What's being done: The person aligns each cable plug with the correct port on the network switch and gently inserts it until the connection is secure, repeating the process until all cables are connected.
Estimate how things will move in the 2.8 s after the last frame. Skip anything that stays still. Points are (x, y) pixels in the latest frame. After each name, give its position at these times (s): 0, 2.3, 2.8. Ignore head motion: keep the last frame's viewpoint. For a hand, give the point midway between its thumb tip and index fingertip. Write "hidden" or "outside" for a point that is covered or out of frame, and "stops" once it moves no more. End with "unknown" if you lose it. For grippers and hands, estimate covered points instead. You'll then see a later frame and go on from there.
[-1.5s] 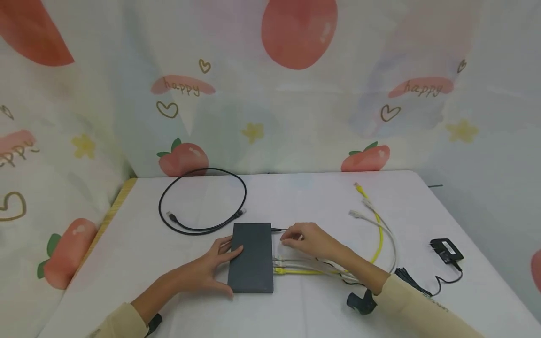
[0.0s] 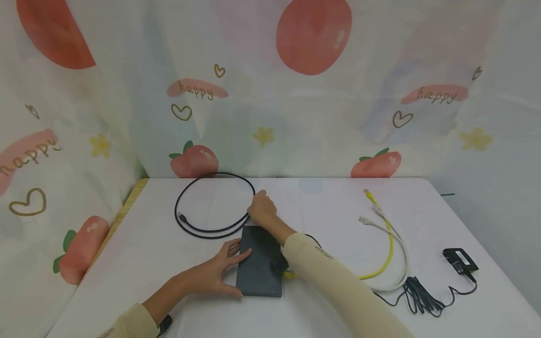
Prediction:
black ethernet cable: (215, 206) hidden (460, 226)

